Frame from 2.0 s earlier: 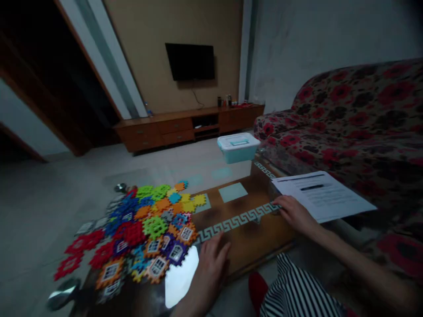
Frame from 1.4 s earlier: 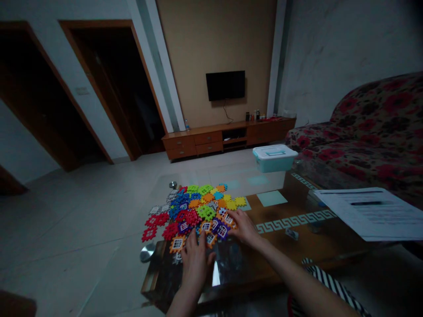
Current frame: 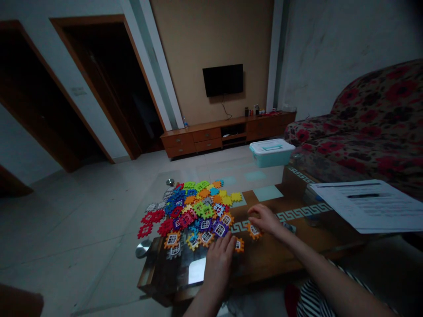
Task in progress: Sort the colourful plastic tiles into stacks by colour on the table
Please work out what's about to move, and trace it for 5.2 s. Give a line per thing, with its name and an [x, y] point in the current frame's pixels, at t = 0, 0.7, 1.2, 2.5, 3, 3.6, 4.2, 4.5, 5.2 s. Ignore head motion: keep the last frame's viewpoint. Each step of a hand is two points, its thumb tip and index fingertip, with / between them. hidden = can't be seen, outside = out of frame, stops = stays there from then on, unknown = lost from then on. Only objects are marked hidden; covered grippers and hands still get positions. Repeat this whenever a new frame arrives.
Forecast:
orange window tile: [238, 245] [239, 246] [236, 246] [236, 246] [236, 246] [245, 250] [239, 244] [241, 243] [259, 189]
orange window tile: [227, 219] [222, 217] [244, 215] [255, 228] [255, 228] [255, 228] [255, 228] [253, 228] [269, 188]
orange window tile: [206, 237] [206, 237] hidden [210, 230] [222, 221] [239, 244] hidden hidden hidden
purple window tile: [220, 229] [220, 229] [220, 229] [222, 221] [239, 205] [257, 206] [286, 222] [291, 222] [291, 222]
left hand: [227, 252]/[236, 239] [234, 253]/[237, 242] [200, 246]/[202, 239] [209, 231]/[212, 228] [220, 232]/[224, 225] [253, 266]/[243, 241] [238, 255]/[240, 236] [238, 252]/[240, 235] [258, 195]/[256, 188]
right hand: [251, 220]/[248, 216] [230, 217]/[229, 221] [249, 214]/[250, 213] [218, 230]/[215, 219] [238, 207]/[231, 202] [254, 208]/[253, 206] [292, 233]/[283, 216] [258, 237]/[244, 221] [274, 196]/[267, 192]

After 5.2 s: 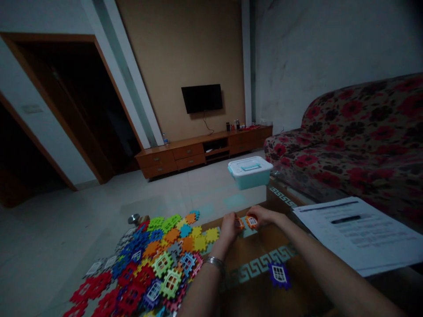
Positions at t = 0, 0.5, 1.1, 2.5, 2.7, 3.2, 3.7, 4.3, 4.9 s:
purple window tile: [279, 274] [279, 274] [269, 285] hidden [218, 297] [218, 297] hidden hidden hidden
purple window tile: [153, 291] [153, 291] [153, 291] hidden [132, 298] [119, 312] outside outside outside
purple window tile: hidden hidden hidden hidden hidden hidden [187, 267] [220, 294] [219, 300]
left hand: [240, 230]/[238, 221] [240, 227]/[238, 217] outside/[128, 313] [142, 296]/[150, 295] [131, 298]/[137, 301] unknown
right hand: [259, 230]/[251, 224] [253, 222]/[244, 217] [280, 296]/[262, 279] [188, 312]/[185, 296] [174, 314]/[178, 293] [170, 302]/[173, 284] [179, 267]/[178, 272] outside/[208, 291] outside/[202, 296]

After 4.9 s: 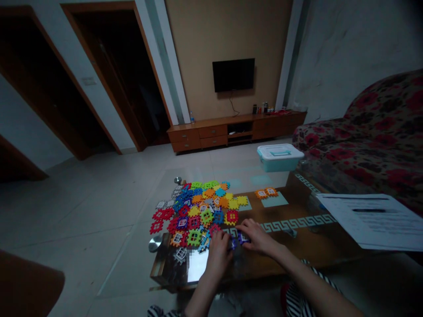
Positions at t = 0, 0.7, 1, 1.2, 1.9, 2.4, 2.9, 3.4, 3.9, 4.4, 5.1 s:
purple window tile: [232, 244] [247, 240] [245, 243] [245, 243] [245, 243] [245, 243] [245, 243] [245, 243] hidden hidden hidden
purple window tile: [243, 238] [277, 200] [279, 202] [279, 202] [279, 202] [279, 202] [279, 202] [279, 202] [279, 202] hidden hidden
purple window tile: [182, 223] [182, 223] [182, 223] [181, 223] [177, 223] [173, 223] [221, 227] [236, 244] [247, 237] [263, 222] [269, 198]
purple window tile: hidden hidden hidden hidden hidden hidden [252, 217] [267, 225] [267, 224] [280, 196] [279, 195]
left hand: [226, 252]/[232, 241] [243, 254]/[249, 244] [202, 227]/[205, 212] [185, 226]/[184, 213] [179, 227]/[182, 218] [172, 223]/[174, 216] [219, 232]/[218, 218] [231, 258]/[240, 236] [242, 246]/[247, 230] [258, 231]/[260, 219] [264, 207]/[265, 197]
right hand: [245, 245]/[235, 231] [267, 195]/[265, 191] [235, 210]/[229, 208] [208, 216]/[202, 215] [191, 218]/[188, 215] [193, 214]/[193, 212] [259, 220]/[249, 216] [272, 234]/[260, 220] [271, 233]/[265, 223] [283, 202]/[276, 194] [281, 205]/[275, 191]

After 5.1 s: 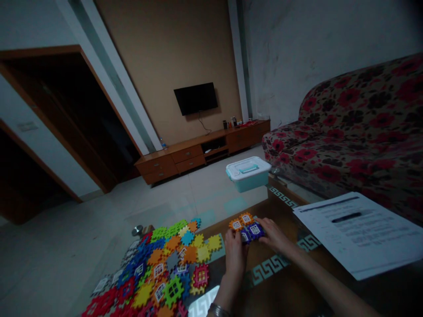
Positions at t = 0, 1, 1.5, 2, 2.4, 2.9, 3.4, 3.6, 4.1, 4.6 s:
purple window tile: [245, 236] [237, 245] [237, 245] [237, 245] hidden hidden hidden hidden hidden hidden
purple window tile: [255, 230] [250, 237] [250, 237] [250, 237] [250, 237] hidden hidden hidden hidden hidden
purple window tile: hidden hidden [134, 269] [151, 297] [186, 296] [225, 316] [229, 311] [233, 280] [239, 257] [244, 238]
purple window tile: hidden hidden hidden [180, 266] [226, 240] [240, 235] [253, 231] [254, 229] [253, 231] [256, 234]
left hand: [242, 249]/[242, 234] [138, 281]/[144, 270] [125, 272]/[133, 263] [141, 308]/[138, 292] outside/[180, 288] outside/[221, 302] outside/[223, 289] [228, 303]/[225, 262] [244, 243]/[246, 223] [188, 297]/[190, 277]
right hand: [262, 239]/[252, 220] [185, 290]/[177, 284] unknown

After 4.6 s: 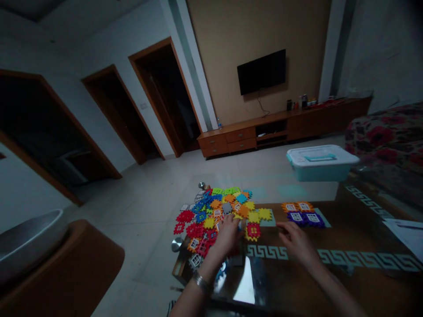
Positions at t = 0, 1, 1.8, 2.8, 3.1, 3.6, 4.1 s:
red lattice tile: hidden [233, 249] [236, 248] [248, 254] stops
red lattice tile: hidden hidden hidden hidden hidden [191, 230] [249, 242]
left hand: [239, 233]/[242, 223] [209, 248]/[211, 228] [213, 239]/[210, 223] [208, 249]/[208, 239] [205, 246]/[207, 238] [198, 236]/[204, 228] [248, 251]/[250, 246]
right hand: [281, 235]/[274, 229] [242, 234]/[233, 223] [236, 255]/[237, 246] [250, 250]/[246, 242] [260, 242]/[255, 236] [261, 230]/[258, 234] [259, 234]/[254, 224]

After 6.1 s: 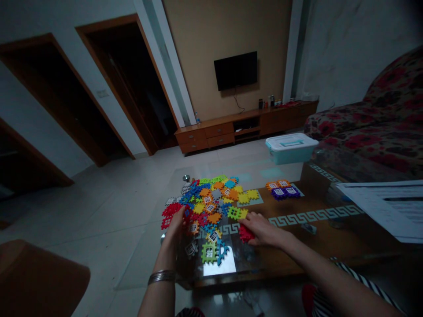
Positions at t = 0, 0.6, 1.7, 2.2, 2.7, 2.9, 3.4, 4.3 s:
red lattice tile: [246, 232] [252, 227] [240, 230] [263, 226] [300, 204] [298, 203] [298, 205] [297, 210]
right hand: [250, 242]/[242, 227] [255, 235]/[250, 224] [244, 239]/[240, 227] [267, 236]/[262, 225] [304, 212]/[295, 204] [303, 212]/[291, 202] [286, 210]/[275, 198] [202, 225]/[197, 224]

